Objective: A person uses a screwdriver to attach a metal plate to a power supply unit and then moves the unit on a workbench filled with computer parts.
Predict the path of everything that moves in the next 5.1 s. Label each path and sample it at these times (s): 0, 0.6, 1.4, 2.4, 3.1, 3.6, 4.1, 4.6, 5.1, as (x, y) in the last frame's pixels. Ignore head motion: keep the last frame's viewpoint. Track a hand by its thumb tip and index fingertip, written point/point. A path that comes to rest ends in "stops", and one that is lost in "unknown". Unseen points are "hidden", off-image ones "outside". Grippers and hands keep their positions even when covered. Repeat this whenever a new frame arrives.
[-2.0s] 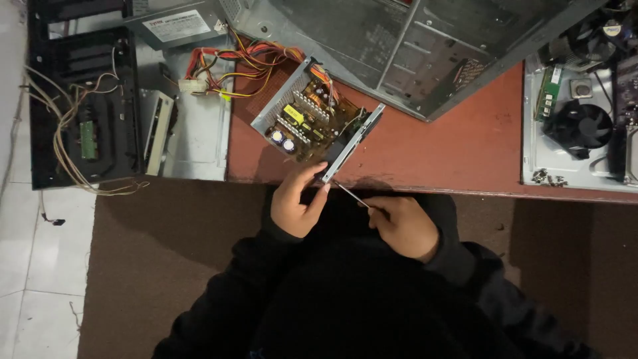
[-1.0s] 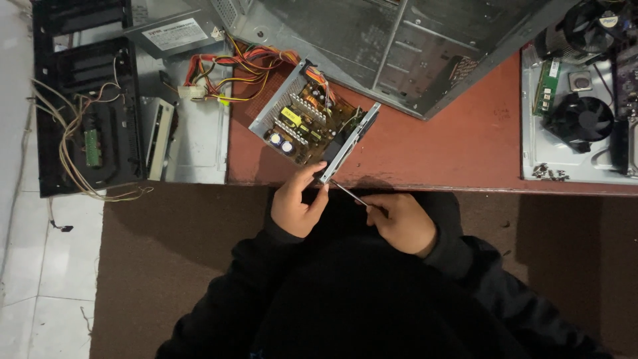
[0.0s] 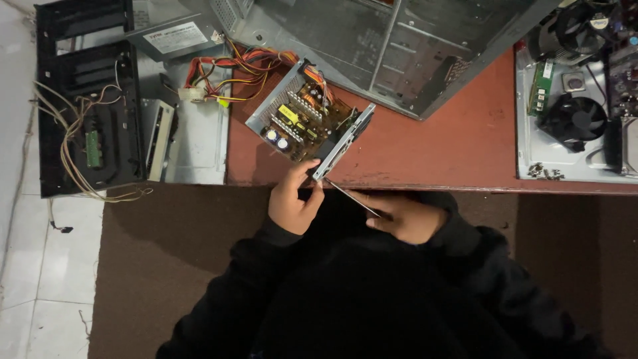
open power supply unit: (309, 120) (314, 121) (323, 127) stops
blue-handled screwdriver: (384, 218) (430, 241) (404, 224) (405, 227) (412, 247) (406, 227) stops
small black power supply fan: (327, 150) (333, 151) (343, 157) stops
left hand: (318, 183)/(317, 159) (328, 185)/(323, 161) (341, 188)/(337, 168) (339, 191)/(337, 171) (335, 192)/(335, 167) (337, 188)/(341, 165) stops
right hand: (366, 219)/(341, 184) (431, 261)/(415, 236) (418, 239)/(410, 231) (415, 241)/(409, 224) (428, 276)/(417, 249) (421, 245)/(418, 230) stops

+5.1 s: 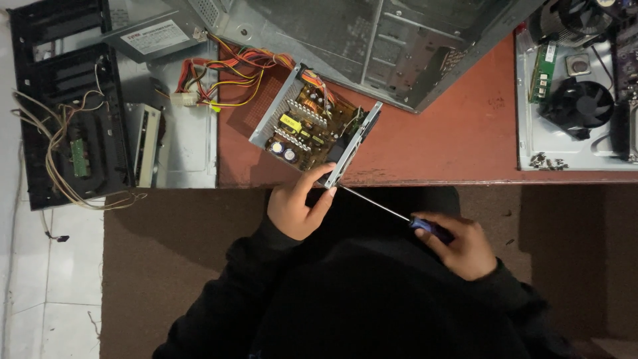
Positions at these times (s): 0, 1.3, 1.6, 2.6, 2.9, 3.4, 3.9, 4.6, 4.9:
blue-handled screwdriver: (404, 217) (404, 223) (403, 216) (401, 219) (399, 219) (398, 220) (398, 222) (404, 214) (382, 205)
right hand: (420, 236)/(416, 221) (409, 239)/(404, 223) (403, 226)/(401, 224) (402, 224)/(399, 224) (405, 221)/(396, 234) (392, 225)/(388, 225) (387, 217)/(382, 218) (386, 211)/(385, 205) (353, 196)/(354, 193)

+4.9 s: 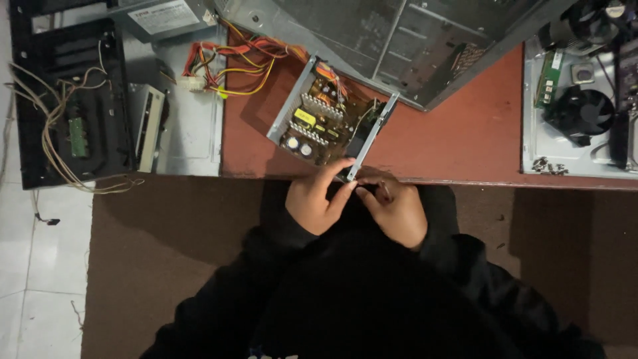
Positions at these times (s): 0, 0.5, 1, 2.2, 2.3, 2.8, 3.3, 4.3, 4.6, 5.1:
blue-handled screwdriver: (391, 204) (390, 198) (390, 197) (605, 182) (605, 191) (430, 213) (414, 209) (421, 202) (421, 200) (399, 218)
left hand: (357, 182)/(357, 157) (361, 180)/(361, 158) (363, 180)/(362, 158) (351, 178)/(345, 153) (352, 178)/(344, 155) (353, 175)/(349, 154) (354, 178)/(350, 156) (353, 176)/(348, 155) (351, 176)/(346, 156) (348, 171)/(365, 163)
right hand: (362, 194)/(363, 190) (361, 188)/(368, 181) (360, 185)/(365, 175) (572, 168)/(575, 169) (569, 167)/(584, 171) (413, 202)/(399, 211) (401, 199)/(381, 183) (400, 186)/(395, 206) (399, 182)/(388, 181) (392, 220)/(377, 195)

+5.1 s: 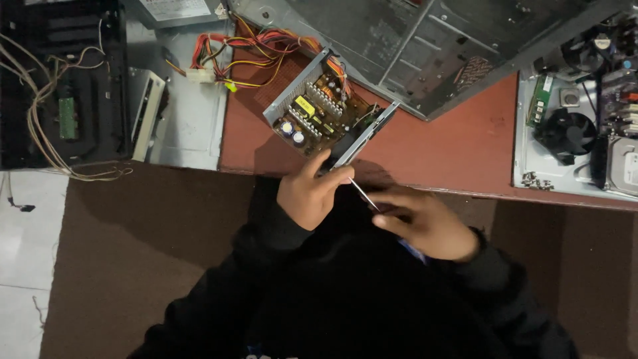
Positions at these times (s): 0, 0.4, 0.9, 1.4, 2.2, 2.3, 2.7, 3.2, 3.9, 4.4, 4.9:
blue-handled screwdriver: (389, 222) (397, 228) (417, 225) (416, 222) (410, 238) (408, 237) (391, 234) (388, 230) (401, 192) (385, 178) (497, 215)
left hand: (341, 174)/(360, 167) (336, 180)/(350, 156) (345, 179)/(341, 140) (347, 178)/(342, 140) (339, 177)/(339, 142) (341, 178)/(340, 143) (337, 178)/(338, 142) (340, 176)/(341, 143) (342, 175)/(341, 138) (333, 170)/(340, 137) (341, 174)/(342, 143)
right hand: (382, 224)/(368, 199) (415, 250)/(404, 246) (433, 250)/(438, 232) (426, 247)/(434, 228) (416, 276)/(429, 260) (410, 265)/(413, 253) (394, 231)/(381, 245) (378, 219)/(367, 229) (360, 182)/(362, 181) (349, 171)/(354, 166) (447, 194)/(453, 190)

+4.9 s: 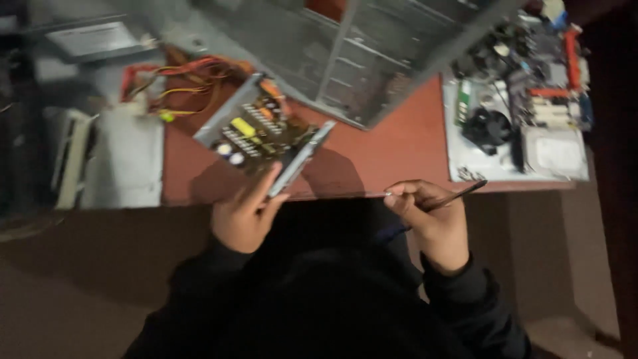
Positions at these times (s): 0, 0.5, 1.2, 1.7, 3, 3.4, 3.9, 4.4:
open power supply unit: (264, 135) (269, 138) (263, 138) (259, 141) (261, 134) (278, 141) (285, 141) (290, 139)
blue-handled screwdriver: (429, 210) (502, 190) (422, 206) (379, 235) (395, 134) stops
small black power supply fan: (282, 168) (275, 180) (260, 158) (246, 154) (280, 174) (295, 179) (301, 176) (304, 174)
left hand: (287, 193)/(281, 163) (265, 211)/(266, 177) (221, 139)/(233, 147) (198, 166)/(184, 150) (285, 188)/(298, 154) (307, 201)/(315, 156) (313, 205)/(312, 155) (311, 183)/(311, 157)
right hand: (386, 197)/(390, 193) (477, 178)/(482, 177) (425, 189)/(416, 192) (379, 237)/(371, 231) (405, 174)/(422, 160) (388, 202)/(395, 189) (332, 176)/(355, 126) (331, 161)/(344, 133)

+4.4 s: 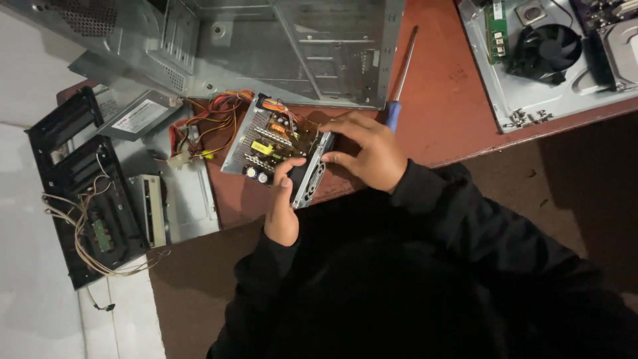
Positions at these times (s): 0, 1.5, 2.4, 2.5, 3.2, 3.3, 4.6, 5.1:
open power supply unit: (279, 150) (282, 148) (279, 151) (277, 151) (275, 153) (275, 154) (269, 154) (267, 155)
small black power supply fan: (300, 177) (303, 175) (297, 181) (296, 180) (295, 181) (295, 181) (290, 183) (288, 185)
right hand: (322, 157)/(322, 128) (322, 153)/(324, 126) (560, 118)/(561, 111) (553, 124)/(554, 116) (524, 132)/(530, 130) (521, 132)/(529, 131) (575, 115)/(563, 112) (556, 185)/(546, 161)

